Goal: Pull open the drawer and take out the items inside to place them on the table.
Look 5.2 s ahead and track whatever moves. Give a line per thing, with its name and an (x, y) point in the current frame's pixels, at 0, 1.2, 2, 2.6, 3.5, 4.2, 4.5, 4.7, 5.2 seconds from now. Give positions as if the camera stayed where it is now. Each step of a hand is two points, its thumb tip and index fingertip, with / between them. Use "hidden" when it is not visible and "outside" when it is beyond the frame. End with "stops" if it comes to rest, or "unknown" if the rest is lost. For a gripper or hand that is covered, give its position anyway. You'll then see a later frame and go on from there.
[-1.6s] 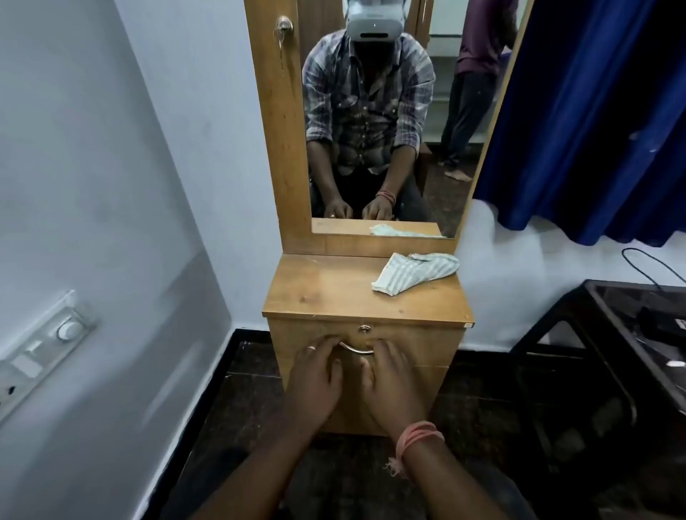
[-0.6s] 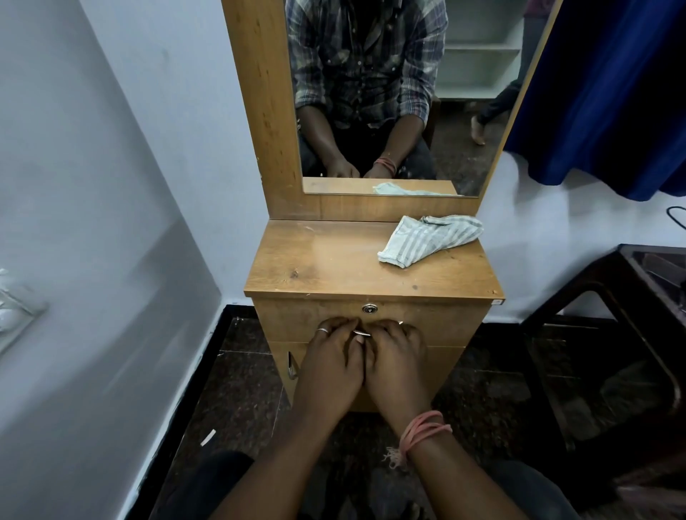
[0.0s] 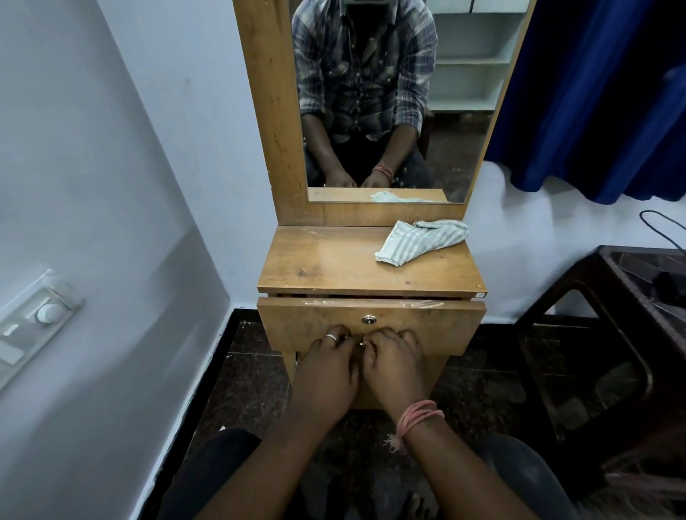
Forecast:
wooden drawer: (369, 326) (370, 354) (373, 375) (372, 371) (372, 383) stops
striped cloth: (418, 240) (418, 240) (418, 240) (418, 240) (418, 240) (321, 225) (307, 226) (304, 228) (303, 244)
left hand: (354, 359)/(360, 336) (349, 350)/(353, 346) (358, 399)/(356, 388) (349, 396)/(347, 356) (352, 413)/(339, 405) (318, 220)/(335, 231) (296, 238)/(292, 236) (293, 247)/(284, 240) (319, 312)/(326, 306)
right hand: (371, 347)/(366, 351) (385, 358)/(381, 361) (397, 399)/(393, 414) (404, 400)/(407, 422) (383, 381)/(398, 384) (336, 254)/(320, 236) (308, 267)/(298, 252) (299, 271)/(298, 257) (371, 332)/(357, 334)

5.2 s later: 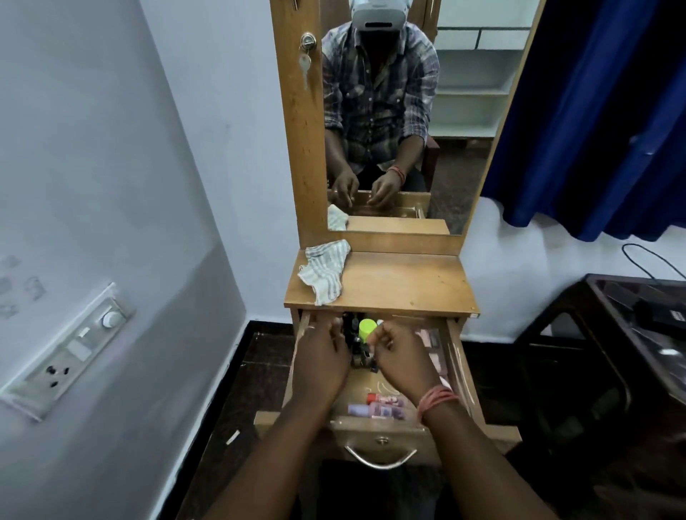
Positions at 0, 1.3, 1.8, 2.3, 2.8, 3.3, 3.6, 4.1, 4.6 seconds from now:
nail polish with patterned cap: hidden hidden hidden (337, 315) (371, 263) (379, 257) (377, 249) stops
beige nail polish with black cap: hidden hidden hidden hidden (422, 254) (405, 246) (403, 246) (411, 247) (411, 247)
neon green bottle: (368, 329) (368, 329) (368, 329) (368, 329) (368, 329) (368, 329) (368, 329) (369, 335) (384, 311)
left hand: (338, 327)/(343, 322) (340, 352)/(345, 350) (345, 355)/(350, 356) (348, 323)/(343, 311) (382, 272)/(374, 256) (378, 268)/(380, 259) (376, 259)/(375, 264) (360, 284)/(368, 269) (350, 327)/(358, 328)
right hand: (381, 345)/(369, 346) (366, 353)/(356, 342) (379, 365)/(368, 358) (364, 375)/(366, 370) (404, 267)/(416, 274) (397, 269)/(398, 259) (396, 266)/(401, 261) (372, 328)/(375, 326) (383, 305)/(392, 305)

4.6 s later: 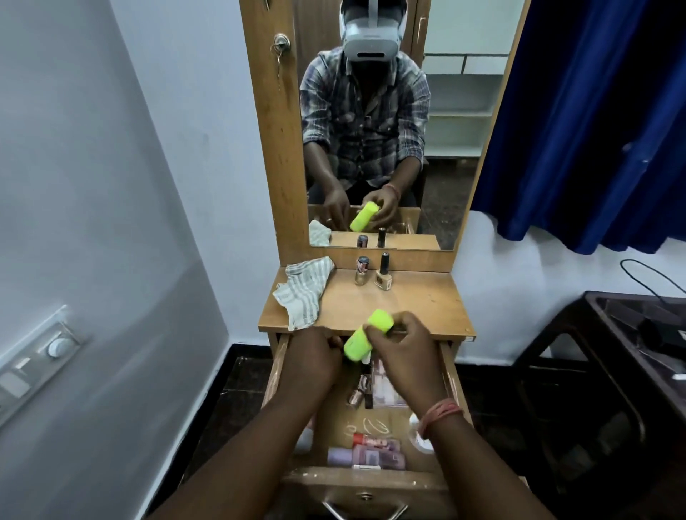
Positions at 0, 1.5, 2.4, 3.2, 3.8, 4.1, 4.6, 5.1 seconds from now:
neon green bottle: (368, 335) (383, 280) (377, 277) stops
blue nail polish: hidden (345, 372) hidden (415, 309) (386, 291) stops
brown glitter nail polish: (358, 391) (358, 391) hidden (360, 351) (358, 290) stops
left hand: (331, 352)/(340, 354) (353, 279)/(352, 265) (345, 362)/(348, 366) (366, 361)/(357, 364) (364, 303)/(354, 297) (367, 304)/(351, 297) (324, 351)/(330, 351) (334, 349)/(335, 345)
right hand: (367, 328)/(377, 328) (380, 302)/(389, 294) (356, 386)/(350, 370) (419, 288)/(422, 292) (381, 303)/(388, 297) (376, 302)/(387, 299) (387, 315)/(394, 323) (361, 358)/(362, 362)

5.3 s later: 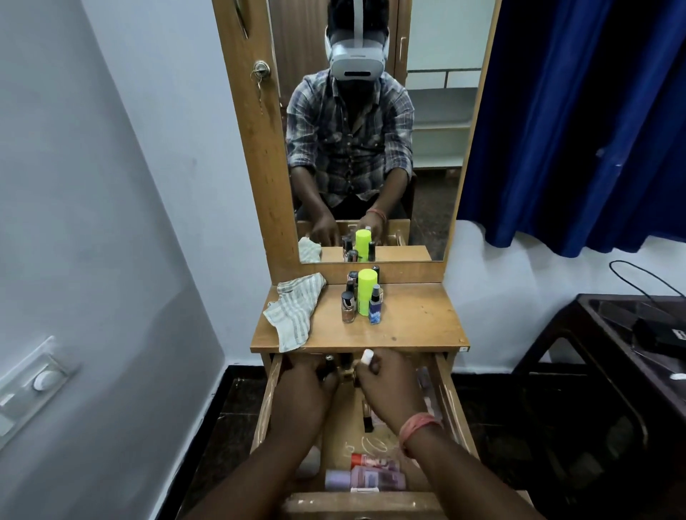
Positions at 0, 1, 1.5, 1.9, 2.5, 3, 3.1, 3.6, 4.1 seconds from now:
dark nail polish with white cap: (367, 360) (390, 299) stops
green nail polish with black cap: (327, 367) (333, 298) stops
yellow nail polish with black cap: (346, 371) (346, 371) (347, 369) (348, 368) (328, 329) (335, 313) (335, 312) (335, 318) (335, 318)
peach lip gloss with black cap: (368, 418) (368, 418) (361, 412) (355, 407) (347, 400) (407, 310) (405, 307) (384, 316) (384, 316)
clear plastic box of pink items: (424, 391) (424, 391) (424, 391) (424, 391) (424, 391) (424, 391) (424, 391) (424, 391) (393, 413)
left hand: (335, 372)/(330, 369) (327, 300)/(322, 291) (343, 373)/(341, 374) (340, 369)/(341, 369) (336, 341)/(322, 328) (337, 323)/(328, 311) (339, 323)/(328, 311) (331, 359)/(336, 357) (370, 408)/(368, 411)
right hand: (361, 359)/(364, 375) (395, 310)/(401, 304) (356, 401)/(349, 394) (352, 389)/(346, 368) (349, 377)/(346, 384) (400, 323)/(402, 306) (392, 321)/(396, 305) (379, 328)/(383, 319) (404, 399)/(403, 395)

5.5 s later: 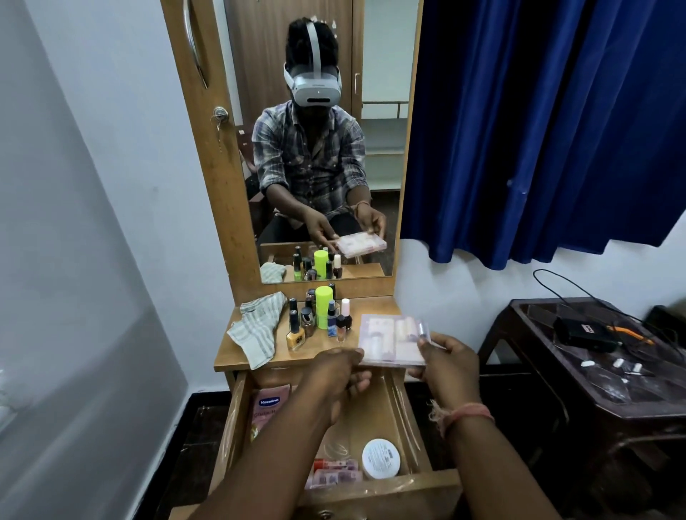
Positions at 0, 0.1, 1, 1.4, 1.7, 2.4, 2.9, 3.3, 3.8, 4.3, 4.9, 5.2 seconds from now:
clear plastic box of pink items: (392, 340) (396, 326) (369, 304) (357, 311) stops
round white jar: (381, 458) (381, 458) (381, 458) (381, 458) (377, 462) (374, 328) (372, 338) stops
red lip balm tube: (334, 464) (334, 464) (334, 464) (334, 464) hidden hidden hidden (334, 459) (365, 318) (353, 304) (347, 308) (347, 308)
pink bottle with lilac cap: (333, 478) (333, 478) (333, 478) (333, 478) (333, 478) (333, 478) (333, 478) (333, 478) (333, 478) (340, 476) (340, 414) (327, 368)
left hand: (360, 355)/(362, 354) (363, 349)/(365, 346) (368, 356)/(357, 326) (339, 387)/(345, 374) (344, 457)/(342, 440) (334, 463)/(336, 448) (329, 455)/(322, 448) (316, 449)/(315, 443) (335, 442)/(331, 434) (351, 483)/(347, 468) (334, 387)/(336, 391) (319, 374)/(324, 379)
right hand: (418, 343)/(422, 337) (417, 327)/(425, 322) (392, 325)/(403, 304) (399, 335)/(394, 322) (365, 426)/(362, 425) (366, 342)/(384, 318) (366, 357)/(387, 327) (338, 464)/(336, 450) (366, 335)/(365, 336) (354, 314)/(362, 311) (364, 355)/(369, 374) (318, 383)/(325, 357)

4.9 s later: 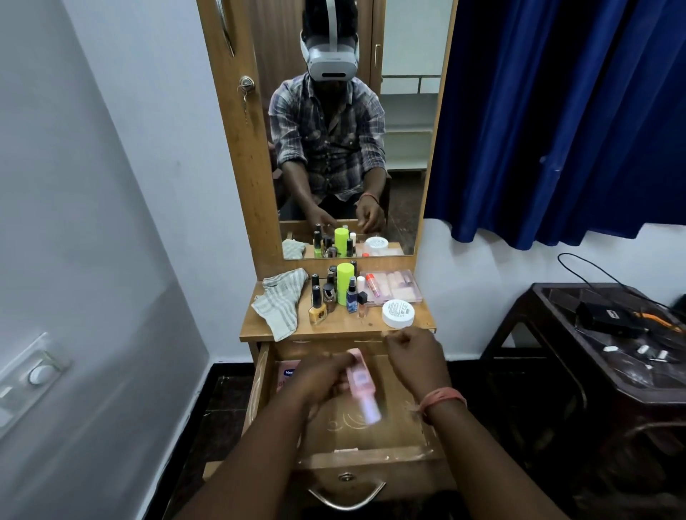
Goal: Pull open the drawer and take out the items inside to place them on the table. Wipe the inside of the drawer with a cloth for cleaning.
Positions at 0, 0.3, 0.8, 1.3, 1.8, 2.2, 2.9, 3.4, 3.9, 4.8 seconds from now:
striped cloth: (280, 301) (280, 301) (280, 301) (280, 301) (280, 301) (280, 301) (280, 301) (280, 301) (280, 301) (279, 337)
pink bottle with lilac cap: (362, 386) (351, 342) (337, 286) (334, 289) (336, 295) stops
pink Vaseline lotion tube: (286, 377) (286, 377) (294, 374) (295, 384) (338, 394) (411, 308) (395, 295) stops
left hand: (356, 360)/(357, 365) (341, 347)/(346, 352) (304, 372)/(302, 368) (309, 404)/(294, 377) (356, 392)/(355, 394) (370, 352)/(372, 365) (357, 356)/(367, 372) (328, 395)/(324, 408) (307, 388)/(302, 399) (266, 339)/(268, 332)
right hand: (386, 331)/(390, 350) (342, 355)/(348, 331) (335, 301)/(346, 269) (331, 299)/(343, 271) (330, 370)/(347, 390) (417, 301)/(409, 316) (407, 284)/(412, 287) (417, 296)/(414, 302) (370, 391)/(371, 395) (313, 342)/(299, 358)

